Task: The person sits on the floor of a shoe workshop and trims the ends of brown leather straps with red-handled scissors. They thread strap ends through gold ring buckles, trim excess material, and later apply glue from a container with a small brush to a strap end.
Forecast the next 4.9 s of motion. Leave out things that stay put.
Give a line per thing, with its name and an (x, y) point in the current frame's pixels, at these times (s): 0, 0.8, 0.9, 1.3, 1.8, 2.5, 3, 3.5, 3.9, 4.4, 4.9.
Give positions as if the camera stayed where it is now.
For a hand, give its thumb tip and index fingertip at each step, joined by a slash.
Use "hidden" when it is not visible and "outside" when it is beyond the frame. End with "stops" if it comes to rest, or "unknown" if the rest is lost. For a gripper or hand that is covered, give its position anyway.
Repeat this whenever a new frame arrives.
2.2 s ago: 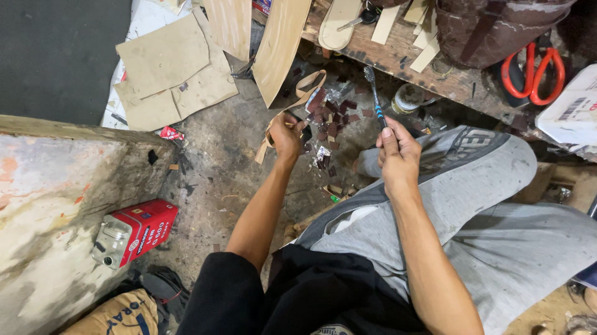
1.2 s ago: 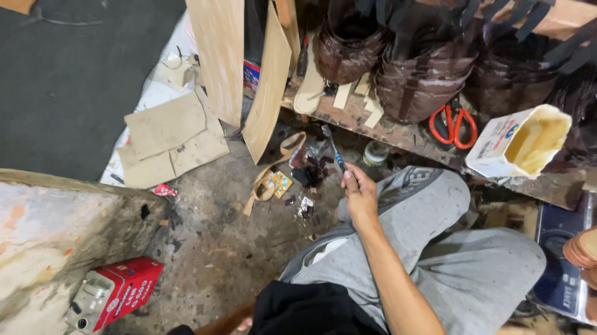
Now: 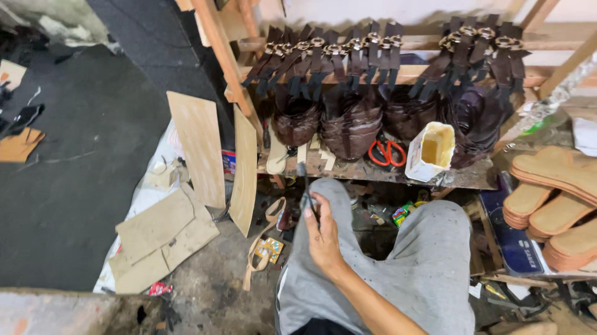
blue and black toothbrush: (305, 188) (468, 238) (495, 241) (499, 265) (492, 261) (492, 260) (490, 256) (489, 252) (482, 248) (483, 247) (461, 188)
brown leather strap with gold buckle: hidden hidden hidden hidden hidden hidden hidden hidden (349, 48) (309, 59) (395, 198)
brown leather strap with gold buckle: hidden hidden hidden hidden hidden hidden hidden hidden hidden (320, 60) (402, 210)
bunch of brown buckled straps: (326, 58) (326, 58) (326, 58) (333, 65) (350, 63) (395, 65) (388, 65) (389, 59) (389, 87) stops
left hand: (271, 322)/(269, 311) (274, 95)/(262, 73) (279, 62)/(265, 39) (282, 46)/(266, 51) (326, 57)/(310, 58) (386, 51)/(373, 49) (350, 57)/(351, 49) (346, 58)/(342, 52) (355, 50)/(341, 40) (319, 58)/(319, 60) (398, 207)/(401, 188)
right hand: (310, 210)/(312, 197) (457, 235)/(462, 223) (476, 251)/(480, 240) (482, 273)/(483, 264) (475, 269)/(476, 260) (476, 268)/(476, 259) (475, 263)/(474, 255) (473, 259)/(471, 251) (466, 257)/(466, 249) (462, 250)/(465, 241) (417, 194)/(431, 181)

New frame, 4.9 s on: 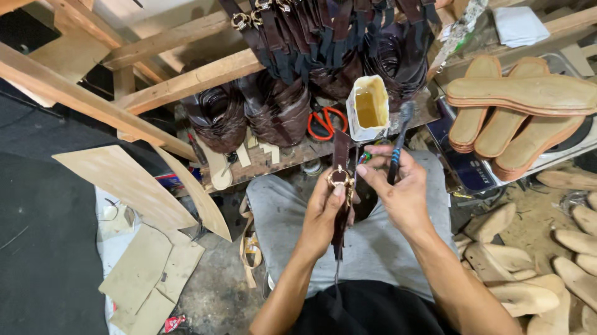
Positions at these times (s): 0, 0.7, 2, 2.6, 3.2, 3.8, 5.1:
blue and black toothbrush: (398, 147) (421, 153) (393, 133) (390, 107) (389, 103) (405, 134) (391, 185)
brown leather strap with gold buckle: (340, 181) (353, 196) (294, 227) (287, 221) (266, 223) (315, 211) (324, 214)
brown leather strap with gold buckle: (351, 189) (373, 199) (302, 232) (301, 234) (293, 234) stops
left hand: (345, 191)/(343, 166) (352, 196)/(358, 182) (296, 231)/(289, 219) (288, 229)/(281, 217) (265, 213)/(260, 199) (319, 210)/(314, 182) (326, 221)/(329, 184)
right hand: (359, 169)/(369, 148) (383, 183)/(392, 160) (401, 147)/(399, 137) (394, 113)/(393, 109) (394, 110)/(394, 110) (408, 135)/(409, 129) (387, 187)/(387, 176)

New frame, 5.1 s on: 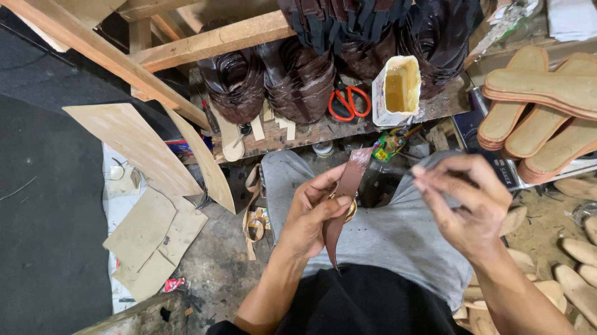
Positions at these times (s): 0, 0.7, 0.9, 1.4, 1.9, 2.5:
blue and black toothbrush: (420, 175) (420, 165) (401, 157) (407, 149) (411, 178) (426, 79)
brown leather strap with gold buckle: (343, 197) (346, 199) (346, 200) (344, 197) (323, 152) (286, 168)
left hand: (346, 204)/(352, 167) (351, 203)/(354, 165) (352, 202)/(355, 165) (348, 199)/(357, 160) (312, 144)/(304, 120) (304, 172)/(303, 165)
right hand: (415, 177)/(418, 165) (407, 172)/(411, 165) (409, 173)/(411, 168) (411, 167)/(415, 156) (374, 196)/(374, 188) (424, 94)/(430, 86)

